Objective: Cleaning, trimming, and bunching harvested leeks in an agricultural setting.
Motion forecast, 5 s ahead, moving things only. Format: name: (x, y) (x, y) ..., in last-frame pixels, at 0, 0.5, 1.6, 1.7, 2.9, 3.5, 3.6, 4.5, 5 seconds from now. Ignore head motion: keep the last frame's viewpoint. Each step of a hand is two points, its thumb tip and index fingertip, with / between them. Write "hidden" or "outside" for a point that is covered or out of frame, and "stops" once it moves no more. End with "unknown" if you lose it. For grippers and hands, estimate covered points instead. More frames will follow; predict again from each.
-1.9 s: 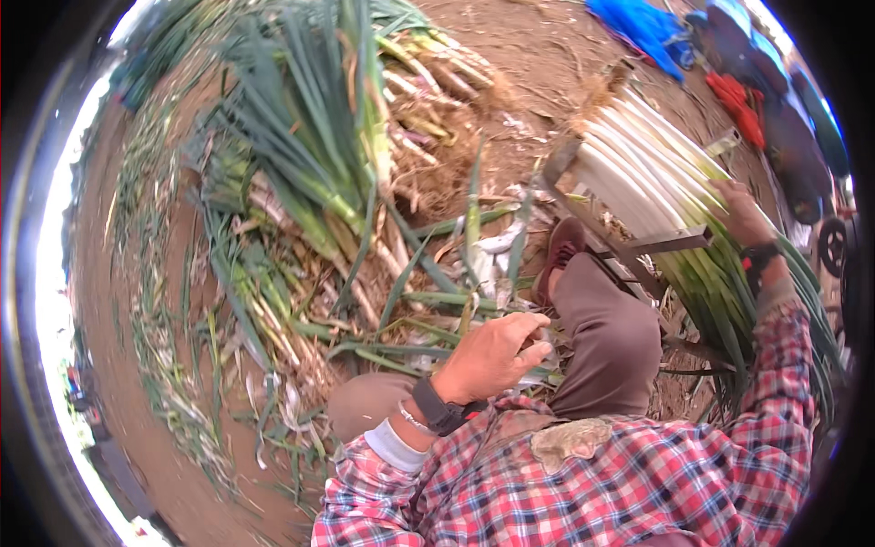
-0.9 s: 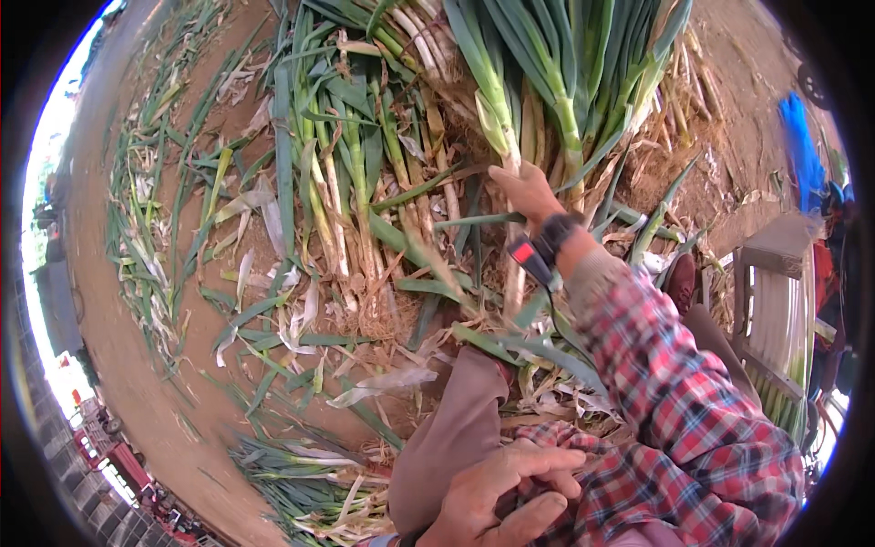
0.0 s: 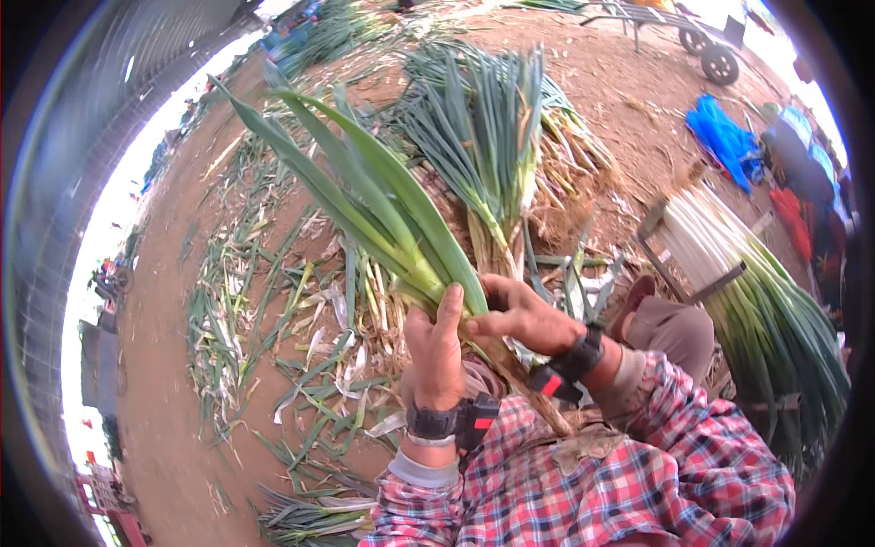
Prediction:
large leek with long white stalk: (429, 282) (483, 263) (514, 261) (521, 259) (377, 259) (275, 306) (293, 305) (337, 331) (349, 326)
left hand: (449, 286)/(446, 273) (515, 265)/(501, 243) (528, 308)/(525, 294) (533, 314)/(527, 302) (337, 207)/(393, 193) (166, 266)/(231, 204) (170, 260)/(239, 191) (235, 288)/(278, 285) (247, 272)/(279, 272)
right hand: (468, 323)/(462, 308) (520, 310)/(490, 272) (577, 341)/(548, 332) (581, 339)/(552, 327) (586, 297)/(572, 309) (512, 367)/(502, 332) (494, 373)/(489, 347) (504, 368)/(506, 355) (518, 367)/(521, 356)

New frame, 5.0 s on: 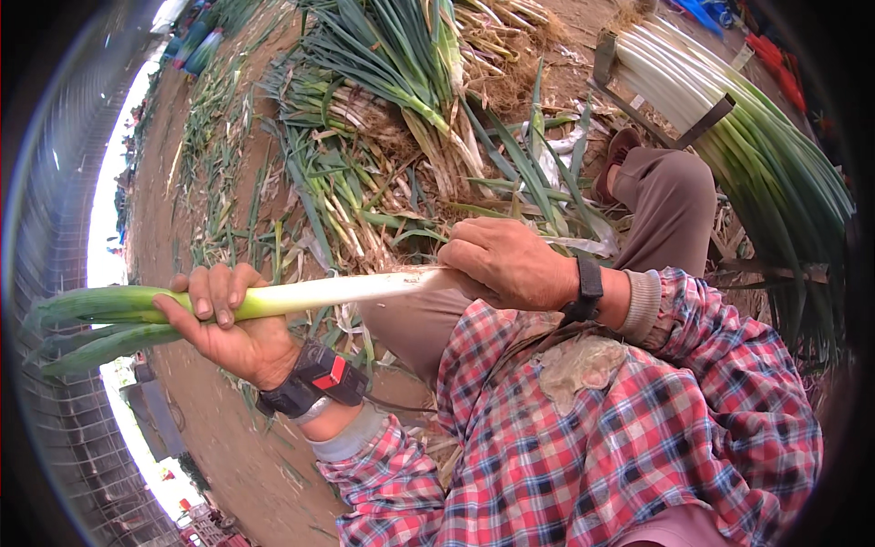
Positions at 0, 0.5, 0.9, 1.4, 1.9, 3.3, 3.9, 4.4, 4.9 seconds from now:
large leek with long white stalk: (249, 304) (260, 305) (270, 307) (274, 345) (276, 347) (345, 262) (330, 246) (209, 316) (225, 352)
strip of leek outer skin: hidden hidden (410, 271) (475, 200) hidden hidden hidden hidden hidden
left hand: (156, 305)/(177, 290) (170, 303)/(191, 286) (183, 310)/(205, 293) (192, 381)/(212, 336) (198, 403)/(231, 355) (276, 195)/(277, 171) (273, 177)/(281, 172) (137, 316)/(139, 278) (144, 378)/(133, 311)
right hand: (453, 276)/(453, 262) (442, 289)/(441, 271) (439, 284)/(433, 271) (505, 198)/(504, 207) (424, 293)/(405, 258) (383, 291)/(383, 260) (495, 331)/(488, 313) (584, 238)/(571, 223) (396, 297)/(387, 283)

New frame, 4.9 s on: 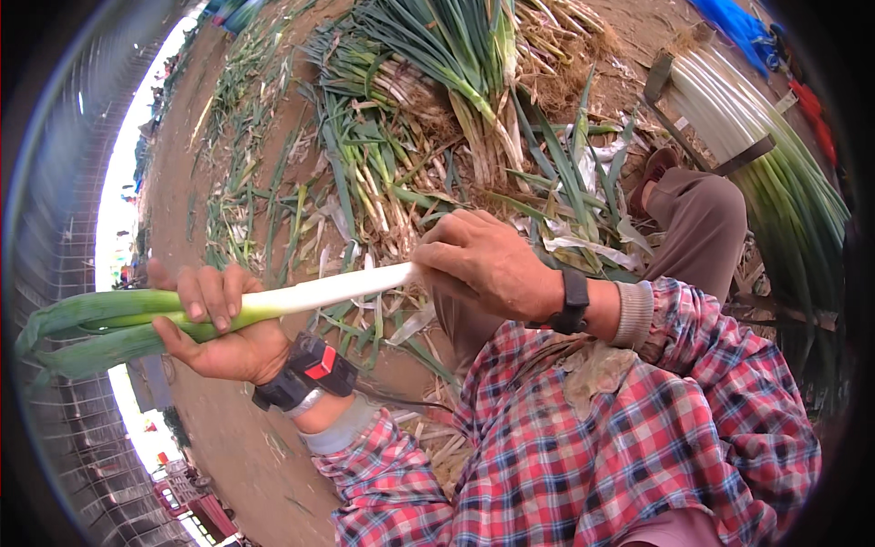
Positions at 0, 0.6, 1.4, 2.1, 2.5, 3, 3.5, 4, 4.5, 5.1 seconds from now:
large leek with long white stalk: (252, 308) (270, 311) (237, 345) (212, 326) (206, 297) (204, 314) (204, 343) (217, 373) (214, 364) (223, 325)
left hand: (155, 327)/(153, 252) (167, 341)/(159, 246) (158, 404)/(130, 338) (194, 303)/(208, 274) (186, 291)/(216, 248) (184, 313)/(219, 255) (180, 365)/(216, 295) (199, 412)/(227, 365) (200, 374)/(227, 338) (200, 292)/(232, 267)
right hand: (436, 275)/(429, 260) (433, 281)/(438, 266) (509, 207)/(503, 192) (518, 269)/(528, 259) (481, 285)/(472, 257) (470, 303)/(478, 278) (470, 308)/(471, 282) (474, 316)/(483, 298) (480, 305)/(487, 294) (473, 288)/(479, 273)

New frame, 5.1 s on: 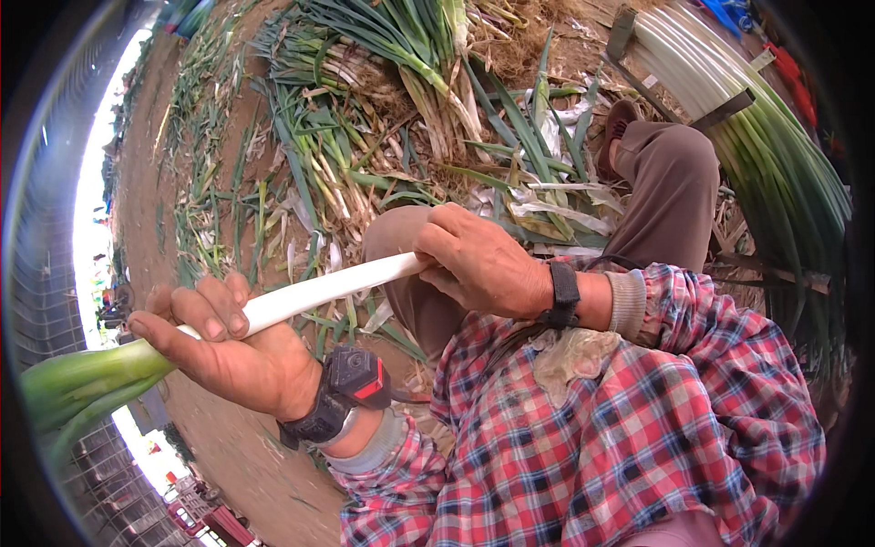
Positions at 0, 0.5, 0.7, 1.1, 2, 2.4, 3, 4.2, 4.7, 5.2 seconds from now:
large leek with long white stalk: (164, 350) (159, 322) (166, 296) (153, 288) (161, 344) (157, 343) (160, 328) (134, 315) (141, 339) (140, 336)
left hand: (136, 322)/(163, 290) (127, 283)/(157, 254) (138, 253)/(161, 236) (133, 296)/(147, 244) (142, 362)/(141, 320) (138, 358)/(138, 320) (135, 340)/(135, 284) (148, 272)/(145, 285) (156, 304)/(140, 305) (149, 311)/(145, 303)
right hand: (427, 271)/(430, 255) (424, 275)/(425, 263) (427, 279)/(425, 272) (433, 259)/(440, 248) (431, 281)/(430, 265) (429, 282)/(431, 266) (435, 270)/(434, 246) (495, 248)/(492, 236) (432, 283)/(418, 258) (434, 281)/(432, 270)

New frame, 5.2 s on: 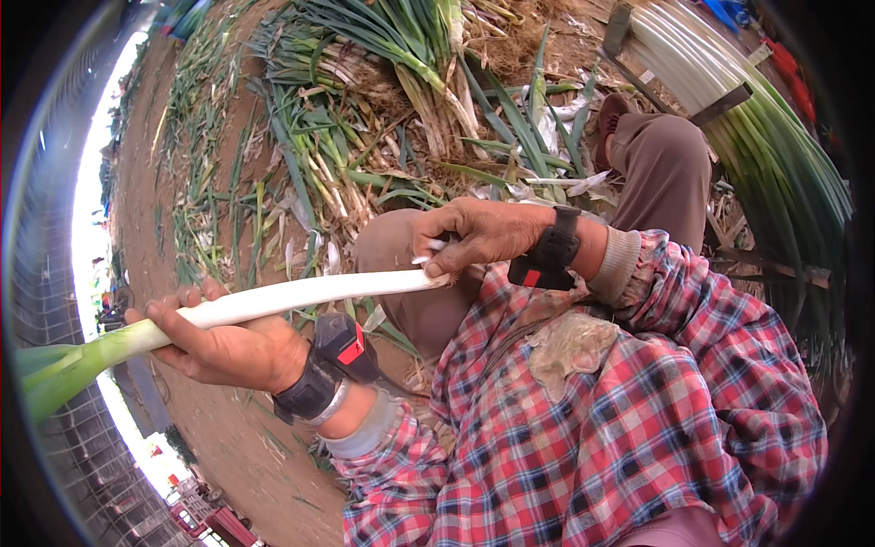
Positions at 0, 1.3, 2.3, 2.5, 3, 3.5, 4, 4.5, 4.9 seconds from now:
large leek with long white stalk: (139, 335) (151, 382) (389, 26) (669, 47) (768, 101) (759, 96) hidden hidden hidden
left hand: (149, 309)/(144, 302) (159, 397)/(136, 345) (414, 69)/(390, 43) (641, 63)/(635, 16) (557, 95)/(553, 60) (573, 158)/(573, 133) (352, 198)/(355, 195) (357, 211)/(360, 210) (373, 208)/(368, 211)
right hand: (431, 278)/(429, 267) (442, 262)/(440, 254) (562, 56)/outside (701, 57)/(698, 52) (779, 123)/(773, 107) (764, 117)/(765, 112) (562, 26)/(550, 18) (493, 81)/(490, 79) (487, 82)/(485, 79)

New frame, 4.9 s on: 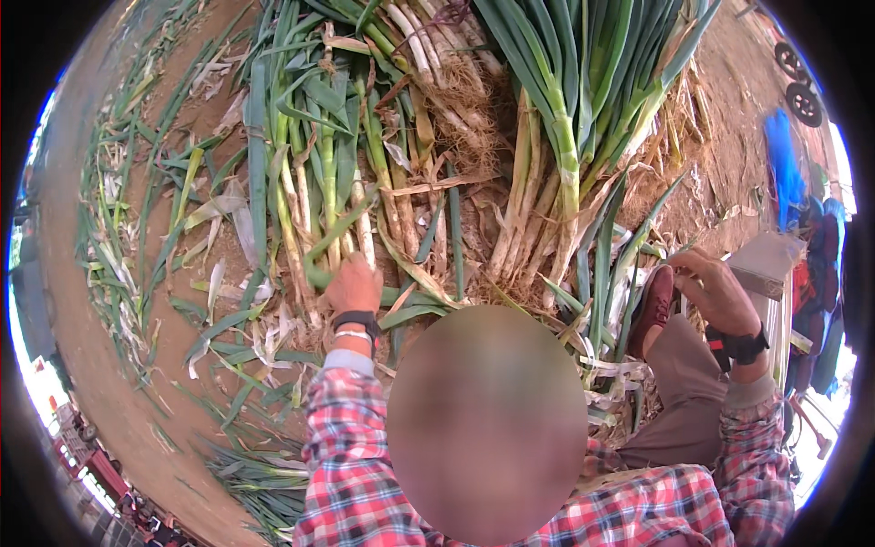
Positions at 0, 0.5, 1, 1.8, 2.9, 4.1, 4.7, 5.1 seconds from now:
leek with bushy roots and a dry leaf: (355, 185) (355, 185) (358, 195) (659, 453) outside outside outside outside
left hand: (374, 271)/(362, 269) (369, 305)/(347, 293) (397, 352)/(394, 331) (636, 457)/(647, 382) unknown
right hand: (682, 283)/(675, 266) (566, 310)/(557, 292) (369, 245)/(368, 250) (650, 496)/(686, 467) (608, 406)/(614, 385) outside outside outside

